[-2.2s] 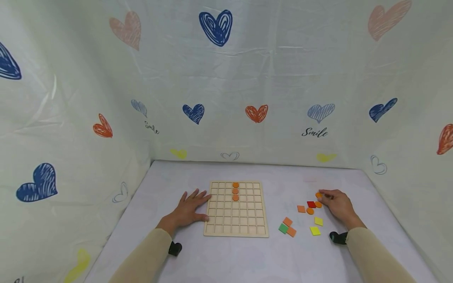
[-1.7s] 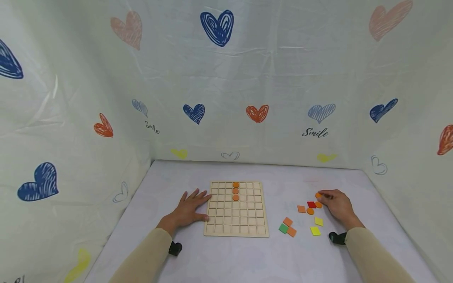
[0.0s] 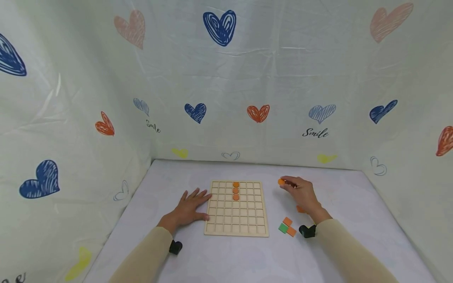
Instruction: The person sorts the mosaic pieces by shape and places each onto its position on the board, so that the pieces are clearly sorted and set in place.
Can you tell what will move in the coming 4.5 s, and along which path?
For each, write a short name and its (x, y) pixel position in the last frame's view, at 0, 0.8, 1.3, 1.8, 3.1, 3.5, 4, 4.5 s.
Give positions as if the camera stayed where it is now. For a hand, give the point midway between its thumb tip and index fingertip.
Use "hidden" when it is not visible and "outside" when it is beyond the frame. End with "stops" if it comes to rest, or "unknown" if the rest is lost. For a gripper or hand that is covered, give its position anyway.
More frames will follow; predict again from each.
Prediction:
orange round mosaic piece: (281, 182) (257, 186) (246, 191) (241, 197) (237, 204) stops
right hand: (280, 184) (255, 187) (243, 194) (239, 198) (234, 205) (234, 205) (234, 205) (238, 202)

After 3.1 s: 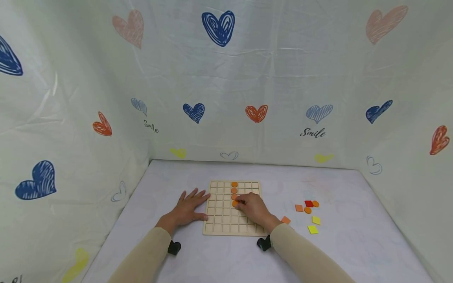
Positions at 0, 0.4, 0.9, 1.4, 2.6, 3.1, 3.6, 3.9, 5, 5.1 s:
right hand: (233, 205) (233, 205) (233, 205) (236, 202) (286, 192) (310, 197) (318, 205) stops

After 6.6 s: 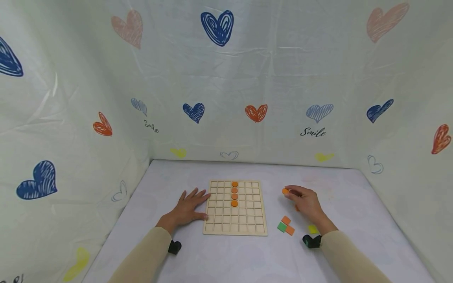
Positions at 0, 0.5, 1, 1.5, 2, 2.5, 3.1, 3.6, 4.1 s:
orange round mosaic piece: (285, 191) (272, 190) (262, 192) (251, 195) (242, 202) (237, 207) (236, 211) stops
right hand: (285, 193) (271, 191) (260, 193) (248, 197) (240, 203) (234, 210) stops

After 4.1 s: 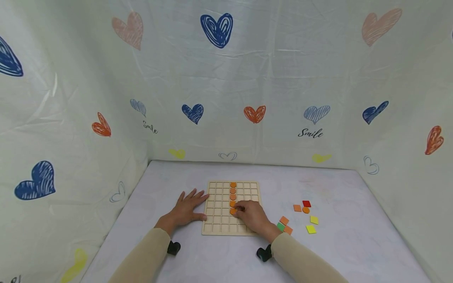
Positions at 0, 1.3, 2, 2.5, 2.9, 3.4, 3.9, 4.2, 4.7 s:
orange round mosaic piece: (306, 210) (306, 210) (306, 210) (306, 210) (309, 207) (309, 207) (308, 202) (305, 201) (294, 198)
right hand: (231, 213) (264, 199) (300, 205) (307, 213) (310, 211) (310, 210) (309, 205) (306, 204) (294, 200)

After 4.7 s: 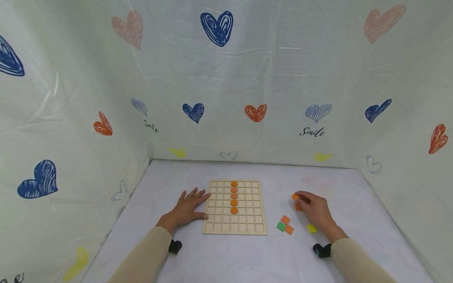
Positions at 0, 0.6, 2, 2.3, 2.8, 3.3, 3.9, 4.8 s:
orange round mosaic piece: (295, 197) (279, 195) (241, 210) (237, 213) (235, 218) stops
right hand: (295, 199) (278, 197) (239, 212) (235, 216) (232, 221) (232, 221) (232, 221) (237, 217)

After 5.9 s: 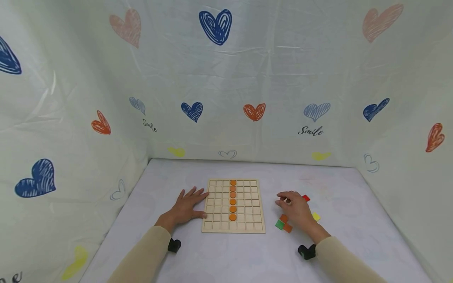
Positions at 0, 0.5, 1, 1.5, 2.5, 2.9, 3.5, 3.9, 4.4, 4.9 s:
red square mosaic piece: (306, 198) (306, 198) (306, 198) (305, 197) (304, 197) (306, 193) (295, 186) (285, 181) (273, 179) (263, 177)
right hand: (277, 201) (302, 197) (308, 201) (306, 201) (307, 200) (308, 196) (297, 188) (287, 184) (275, 181) (264, 179)

